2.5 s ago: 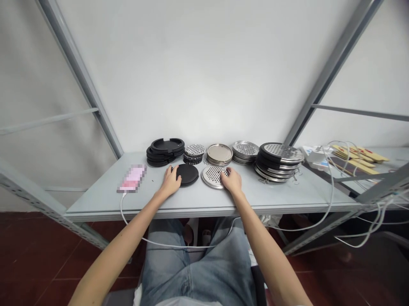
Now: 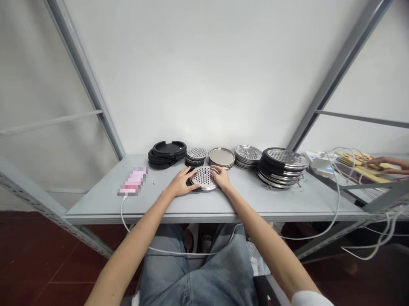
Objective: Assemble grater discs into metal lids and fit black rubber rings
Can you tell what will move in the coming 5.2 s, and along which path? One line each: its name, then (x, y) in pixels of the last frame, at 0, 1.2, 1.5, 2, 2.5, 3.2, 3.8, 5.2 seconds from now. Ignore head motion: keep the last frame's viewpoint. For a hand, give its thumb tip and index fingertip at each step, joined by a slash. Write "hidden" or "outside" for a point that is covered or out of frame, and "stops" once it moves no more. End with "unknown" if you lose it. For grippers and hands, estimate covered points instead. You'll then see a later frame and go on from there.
right hand: (211, 170)/(209, 167) (218, 171)/(214, 171) (217, 172)/(214, 171) (215, 173)/(215, 172) (214, 172)/(213, 169) (211, 174)/(210, 169) (208, 177)/(207, 171) (203, 188)/(204, 171)

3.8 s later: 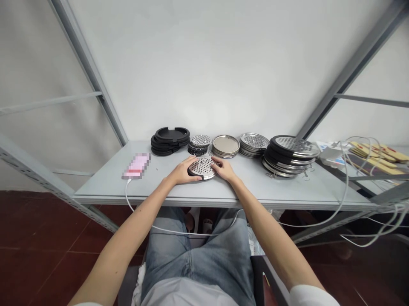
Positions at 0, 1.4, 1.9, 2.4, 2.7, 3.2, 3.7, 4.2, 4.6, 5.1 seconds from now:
black rubber ring base: (202, 168) (201, 165) (201, 165) (202, 165) (202, 165) (201, 165) (201, 165) (197, 160) stops
perforated metal lid assembly: (203, 167) (201, 162) (200, 162) (202, 162) (202, 163) (201, 163) (201, 163) (199, 158) stops
left hand: (201, 179)/(199, 158) (197, 174)/(193, 156) (198, 174)/(191, 153) (198, 174)/(192, 155) (197, 173)/(194, 156) (198, 174)/(194, 155) (199, 176)/(192, 152) (193, 162)/(187, 151) (190, 159)/(189, 153) (190, 160)/(192, 158)
right hand: (211, 163)/(210, 157) (206, 174)/(207, 157) (205, 174)/(208, 158) (206, 171)/(208, 159) (205, 173)/(208, 158) (205, 174)/(209, 155) (209, 165)/(211, 156) (208, 168)/(211, 154) (212, 163)/(214, 154) (213, 161)/(214, 153)

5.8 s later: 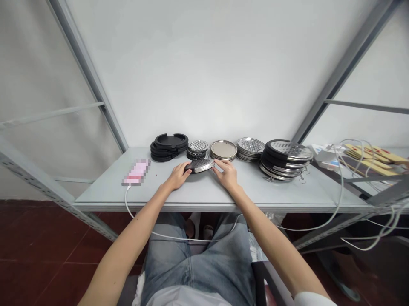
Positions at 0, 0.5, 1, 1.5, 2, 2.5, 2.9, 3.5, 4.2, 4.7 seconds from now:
black rubber ring base: (199, 167) (200, 168) (200, 169) (200, 170) (198, 168) (197, 167) (198, 167) (191, 162) (196, 168) (197, 171)
perforated metal lid assembly: (201, 165) (202, 166) (202, 167) (202, 168) (201, 166) (200, 165) (199, 165) (193, 158) (199, 165) (199, 169)
left hand: (190, 169)/(191, 163) (195, 174)/(191, 161) (196, 177)/(190, 162) (197, 183)/(192, 163) (197, 177)/(194, 163) (195, 175)/(194, 163) (195, 174)/(193, 162) (186, 165)/(187, 165) (194, 173)/(193, 164) (197, 179)/(195, 166)
right hand: (213, 167)/(213, 160) (216, 168)/(214, 161) (217, 170)/(213, 164) (214, 172)/(212, 163) (213, 170)/(212, 161) (215, 166)/(215, 160) (216, 164)/(215, 163) (216, 164)/(214, 163) (207, 172)/(211, 157) (204, 176)/(200, 166)

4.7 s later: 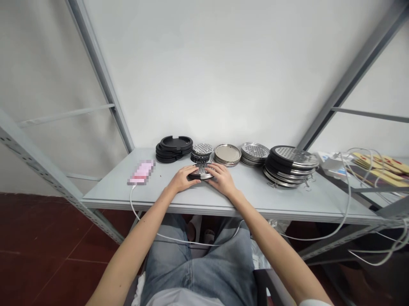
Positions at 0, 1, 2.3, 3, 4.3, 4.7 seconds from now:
black rubber ring base: (201, 173) (311, 136) (293, 151) stops
perforated metal lid assembly: (203, 172) (316, 133) (297, 149) stops
left hand: (201, 182)/(200, 169) (187, 164)/(190, 167) (186, 164)/(191, 171) (187, 165)/(191, 172) (189, 167)/(191, 173) (191, 171)/(192, 174)
right hand: (208, 178)/(204, 169) (317, 146)/(314, 139) (293, 159)/(294, 153) (297, 159)/(298, 152) (282, 158)/(279, 150) (216, 173)/(214, 167)

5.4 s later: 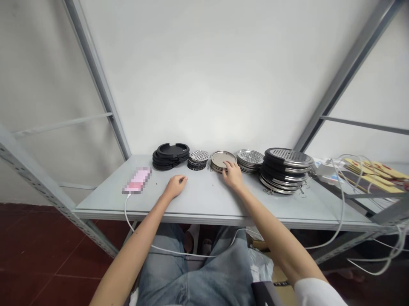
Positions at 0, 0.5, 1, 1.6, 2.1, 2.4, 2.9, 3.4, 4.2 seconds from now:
plain silver metal lid: (224, 159) (224, 159) (228, 156) (203, 184) (204, 182) stops
left hand: (187, 178)/(188, 181) (187, 178)/(188, 181) (186, 178)/(188, 181) (188, 178)/(189, 179) (195, 189)/(193, 179) (194, 186)/(191, 177) (193, 184)/(192, 176) (192, 172)/(193, 169) (197, 168)/(198, 161)
right hand: (224, 170)/(222, 163) (224, 167)/(223, 168) (230, 152)/(227, 149) (205, 195)/(200, 194) (218, 178)/(214, 175) (220, 177)/(217, 176) (221, 176)/(218, 176) (217, 180)/(215, 178) (220, 177)/(217, 177)

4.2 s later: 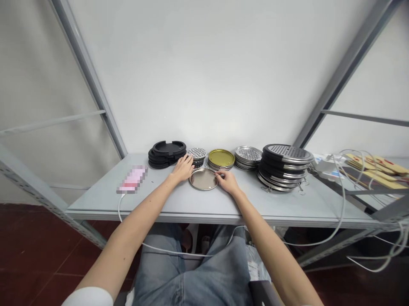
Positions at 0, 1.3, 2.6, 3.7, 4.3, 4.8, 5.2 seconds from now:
small grater disc: (196, 153) (196, 153) (203, 177) (204, 175) (206, 174) (219, 160) (215, 164)
left hand: (194, 166)/(195, 159) (199, 159)/(197, 151) (191, 182)/(197, 173) (185, 179)/(186, 181) (190, 182)/(190, 176) (193, 181)/(188, 177) (191, 179)/(187, 176)
right hand: (217, 175)/(214, 175) (216, 174)/(213, 176) (219, 175)/(217, 167) (218, 171)/(218, 171) (217, 173)/(218, 169) (230, 165)/(234, 162) (225, 167)/(229, 164)

